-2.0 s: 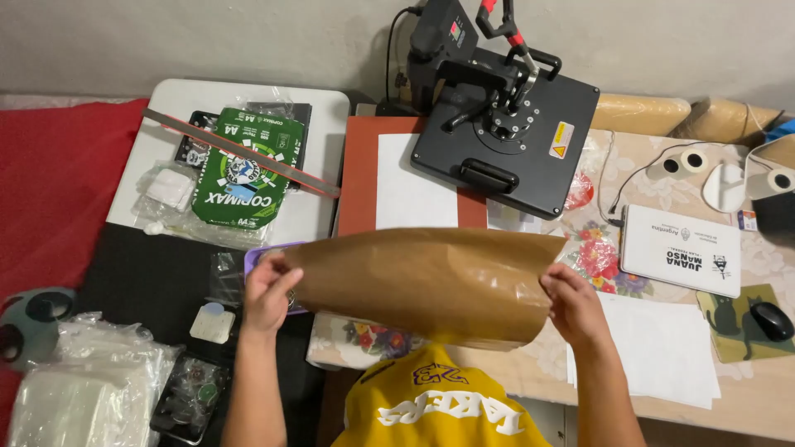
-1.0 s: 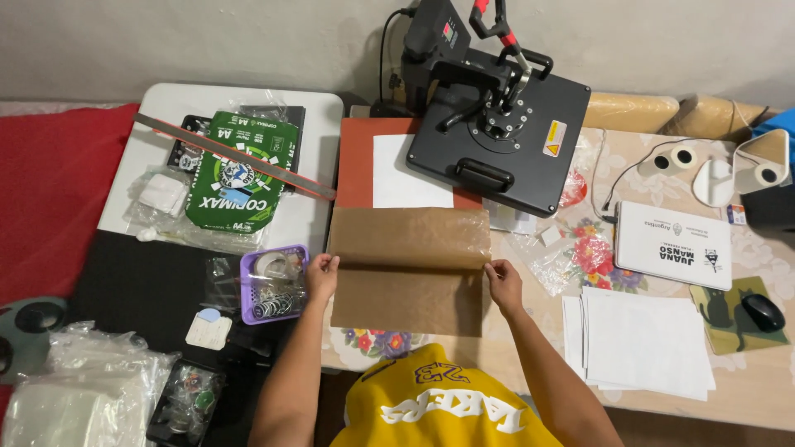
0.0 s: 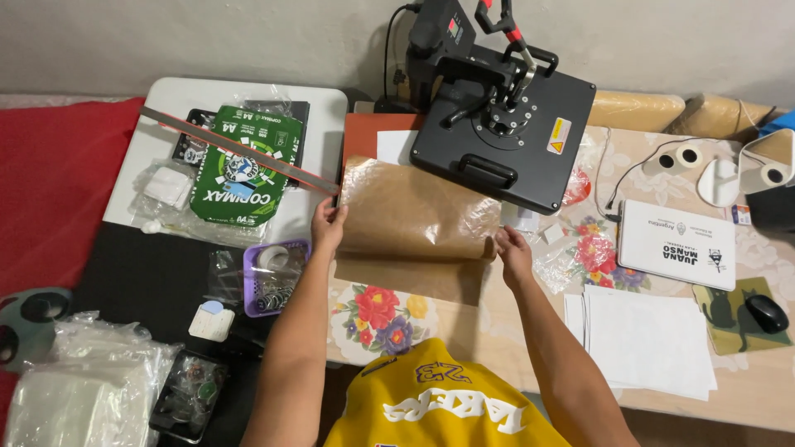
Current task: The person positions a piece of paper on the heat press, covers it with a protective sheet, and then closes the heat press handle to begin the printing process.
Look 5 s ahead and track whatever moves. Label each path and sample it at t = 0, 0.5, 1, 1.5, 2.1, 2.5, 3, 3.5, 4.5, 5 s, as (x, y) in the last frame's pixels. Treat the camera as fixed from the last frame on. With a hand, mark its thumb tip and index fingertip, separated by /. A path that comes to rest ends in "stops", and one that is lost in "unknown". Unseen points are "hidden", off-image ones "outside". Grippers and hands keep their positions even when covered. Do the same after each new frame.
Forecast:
brown protective sheet: (416, 232) (415, 241) (425, 236) (424, 208) (422, 193) (423, 190) (420, 184) (425, 180) (475, 145) (475, 145)
black heat press swing top with red handle: (502, 123) (502, 123) (502, 123) (502, 123) (502, 123) (502, 123) (502, 123) (502, 123) (502, 120) (470, 160)
left hand: (346, 203)/(332, 197) (340, 231)/(336, 229) (344, 225)/(333, 220) (347, 194)/(342, 190) (342, 206)/(338, 207) (341, 216)/(336, 220) (345, 219)/(337, 218) (338, 227)/(338, 225) (515, 185)/(505, 170) (425, 202)/(423, 200)
right hand: (495, 231)/(507, 226) (487, 246)/(488, 246) (493, 227)/(492, 230) (495, 212)/(497, 213) (492, 237)/(494, 239) (491, 242)/(498, 244) (498, 229)/(501, 227) (492, 240)/(496, 232) (488, 321)/(485, 319) (505, 308)/(503, 307)

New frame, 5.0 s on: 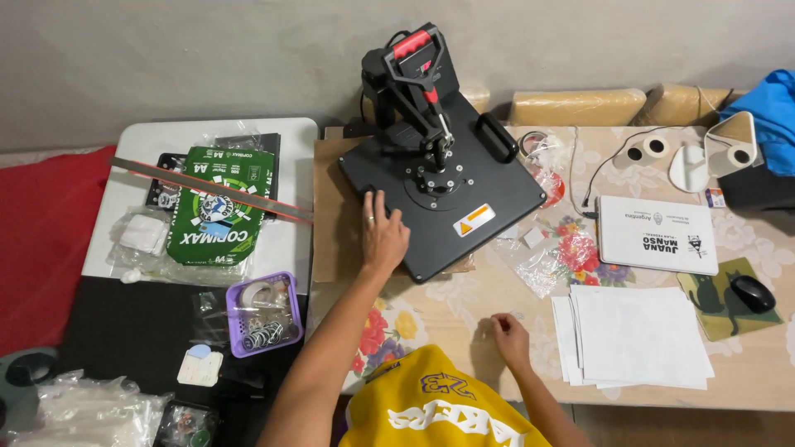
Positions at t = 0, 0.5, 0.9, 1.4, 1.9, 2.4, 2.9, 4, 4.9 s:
black heat press swing top with red handle: (437, 178) (399, 190) (397, 189) (394, 193) (393, 189) (390, 183) (393, 188) (398, 192) (399, 192)
left hand: (399, 223)/(397, 221) (338, 213)/(320, 192) (333, 207)/(317, 188) (350, 156)/(327, 128) (423, 50)/(394, 61) (414, 52)/(394, 57) (416, 53)/(396, 60) (417, 63)/(399, 64) (417, 63)/(400, 64)
right hand: (493, 319)/(491, 318) (478, 207)/(489, 191) (472, 202)/(478, 182) (464, 199)/(476, 183) (455, 174)/(467, 157) (441, 131)/(440, 99) (446, 152)/(455, 126) (460, 173)/(468, 159) (462, 174)/(470, 159)

